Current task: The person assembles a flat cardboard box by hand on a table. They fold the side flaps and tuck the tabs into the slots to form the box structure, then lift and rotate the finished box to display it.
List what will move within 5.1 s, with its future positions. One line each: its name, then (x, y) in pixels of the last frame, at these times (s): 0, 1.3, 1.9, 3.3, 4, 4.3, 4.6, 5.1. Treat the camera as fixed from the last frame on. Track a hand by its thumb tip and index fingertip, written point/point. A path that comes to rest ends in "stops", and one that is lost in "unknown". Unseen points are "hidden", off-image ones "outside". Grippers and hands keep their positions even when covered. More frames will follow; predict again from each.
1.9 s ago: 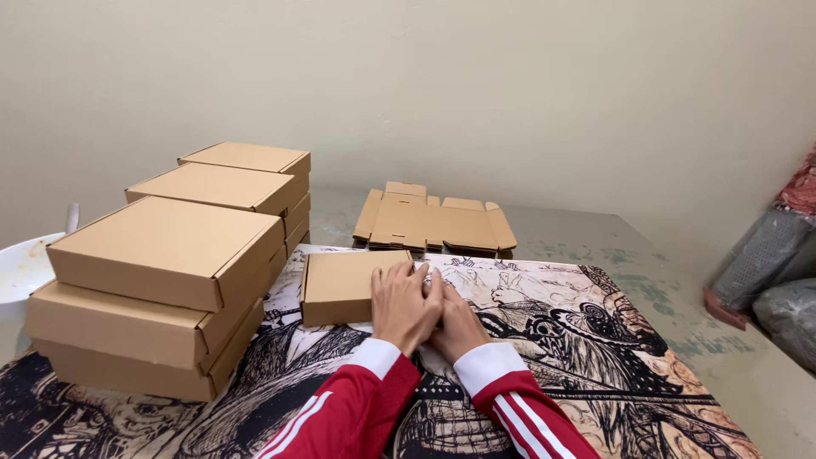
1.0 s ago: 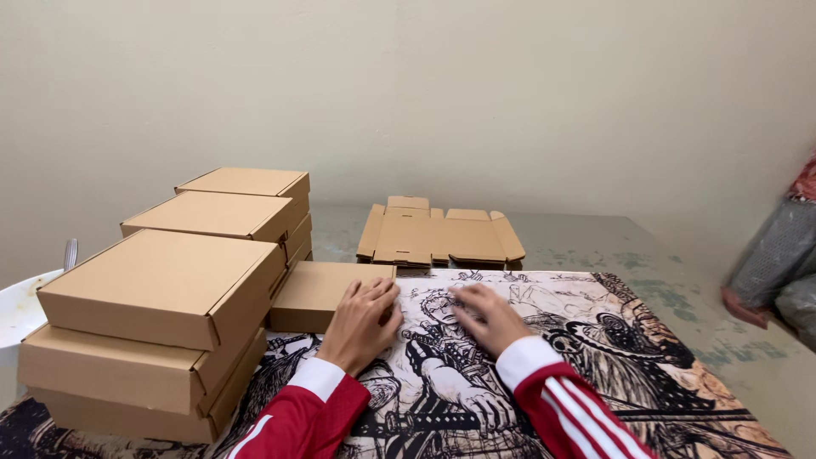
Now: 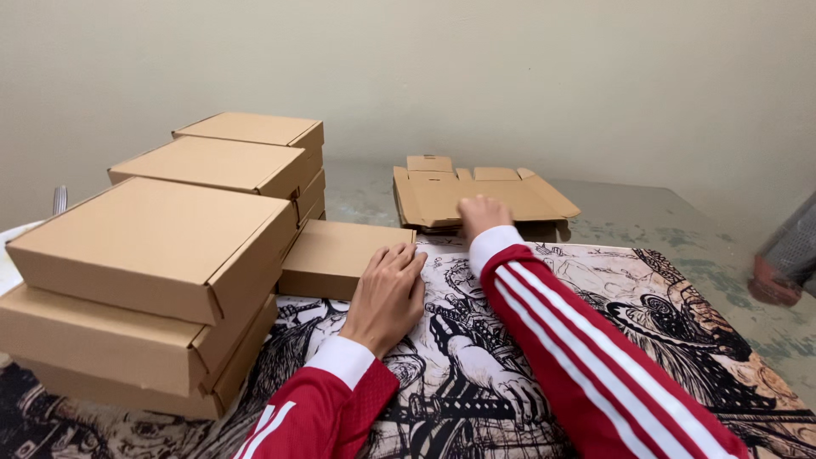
flat cardboard box blank: (482, 198) (638, 232) (567, 391) (537, 398) (538, 399) (534, 390) stops
left hand: (417, 279)/(427, 257) (489, 264)/(469, 230) (491, 238)/(485, 244) (517, 301)/(492, 273) (511, 301)/(481, 274) (513, 299)/(480, 272) (509, 299)/(477, 272) (504, 305)/(476, 278)
right hand: (470, 216)/(468, 223) (753, 218)/(761, 202) outside (531, 289)/(534, 277) (547, 293)/(570, 288) (543, 289)/(567, 281) (551, 292)/(571, 285) (545, 294)/(562, 301)

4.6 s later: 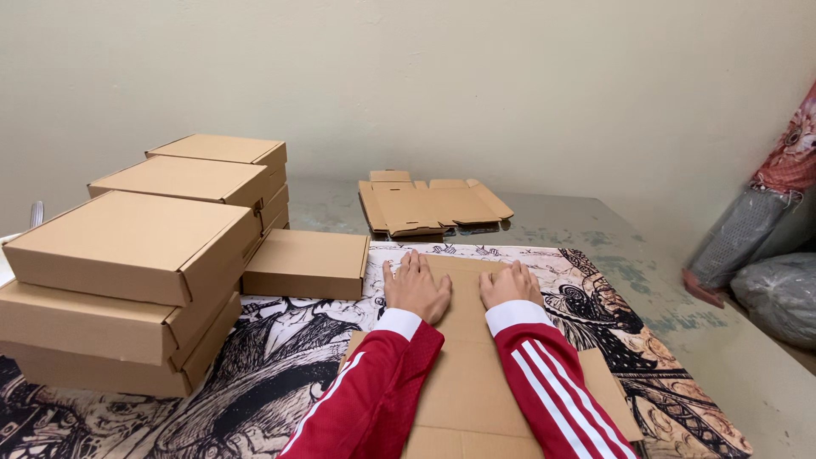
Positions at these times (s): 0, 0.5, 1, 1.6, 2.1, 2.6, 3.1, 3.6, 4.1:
left hand: (446, 277)/(422, 257) (443, 283)/(422, 262) (438, 275)/(420, 261) (433, 256)/(422, 258) stops
right hand: (487, 271)/(507, 267) (482, 275)/(500, 281) (480, 277)/(488, 288) (435, 285)/(437, 272) (436, 286)/(422, 265) stops

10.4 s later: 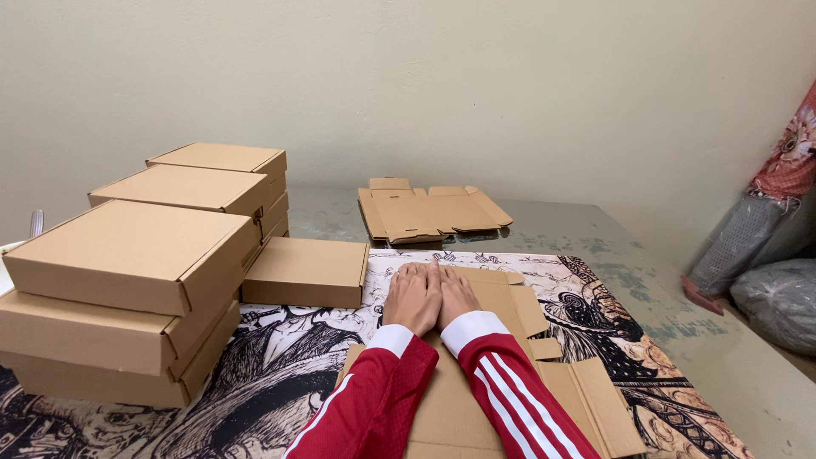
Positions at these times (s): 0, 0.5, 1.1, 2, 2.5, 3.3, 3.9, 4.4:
flat cardboard box blank: (458, 363) (458, 363) (462, 359) (461, 344) (457, 342) (459, 340) (459, 335) (456, 333)
left hand: (438, 260)/(424, 267) (441, 263)/(426, 269) (438, 275)/(418, 265) (445, 284)/(426, 266) (436, 276)/(426, 267) (442, 297)/(422, 276) (439, 290)/(420, 273) (434, 281)/(422, 273)
right hand: (437, 293)/(424, 271) (450, 291)/(437, 269) (471, 282)/(496, 276) (471, 283)/(496, 276) (443, 283)/(456, 269) (473, 283)/(499, 276) (477, 293)/(499, 284) (460, 311)/(492, 303)

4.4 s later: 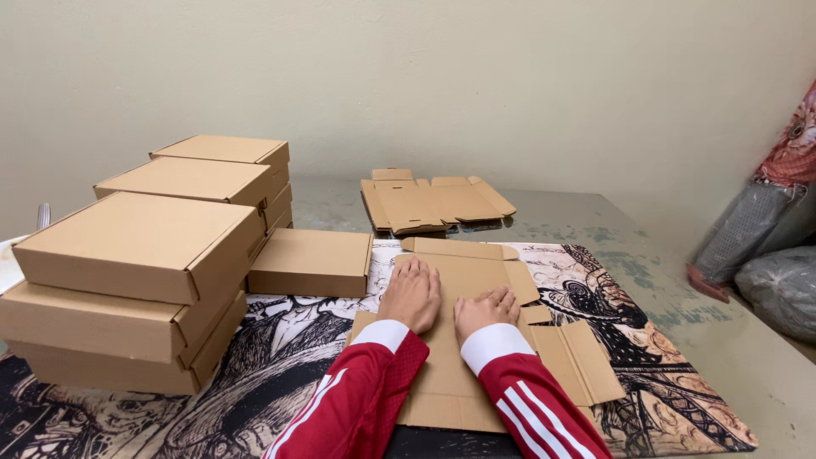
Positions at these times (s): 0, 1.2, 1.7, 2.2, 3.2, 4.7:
left hand: (437, 271)/(424, 263) (446, 274)/(434, 264) (443, 300)/(441, 277) (436, 308)/(424, 317) (434, 339)/(437, 302) (422, 358)/(417, 301)
right hand: (463, 300)/(495, 292) (469, 318)/(476, 297) (520, 337)/(514, 305) (545, 343)/(525, 310) (566, 400)/(522, 319) (552, 370)/(527, 318)

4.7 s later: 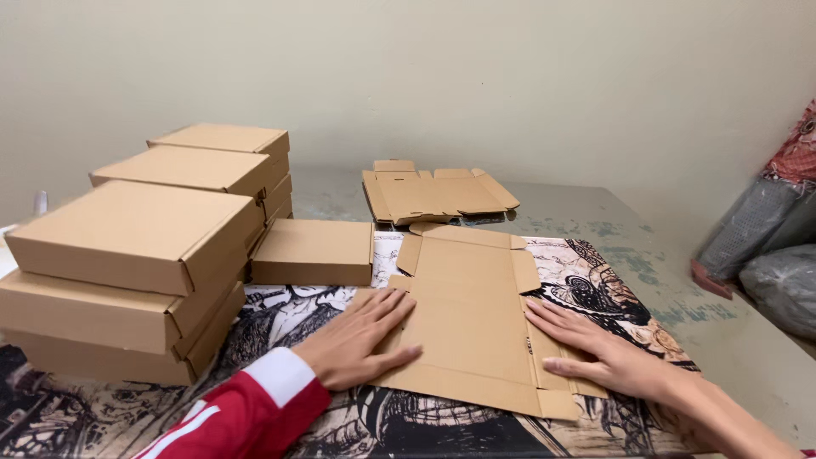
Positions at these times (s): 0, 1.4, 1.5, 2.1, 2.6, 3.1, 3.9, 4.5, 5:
flat cardboard box blank: (467, 316) (476, 323) (476, 322) (475, 318) (486, 323) (485, 329) (514, 350) (516, 352) (509, 307)
left hand: (419, 353)/(415, 295) (436, 364)/(418, 309) (437, 365)/(418, 309) (449, 372)/(425, 310) (470, 399)/(445, 329) (481, 432)/(478, 358) (407, 291)/(432, 282) (413, 296)/(419, 266) (399, 213)/(390, 189)
right hand: (549, 366)/(526, 314) (552, 385)/(535, 335) (547, 385)/(527, 336) (471, 346)/(476, 302) (488, 271)/(514, 254) (487, 257)/(511, 241) (470, 271)/(477, 254) (471, 286)/(462, 268) (571, 268)/(615, 224)

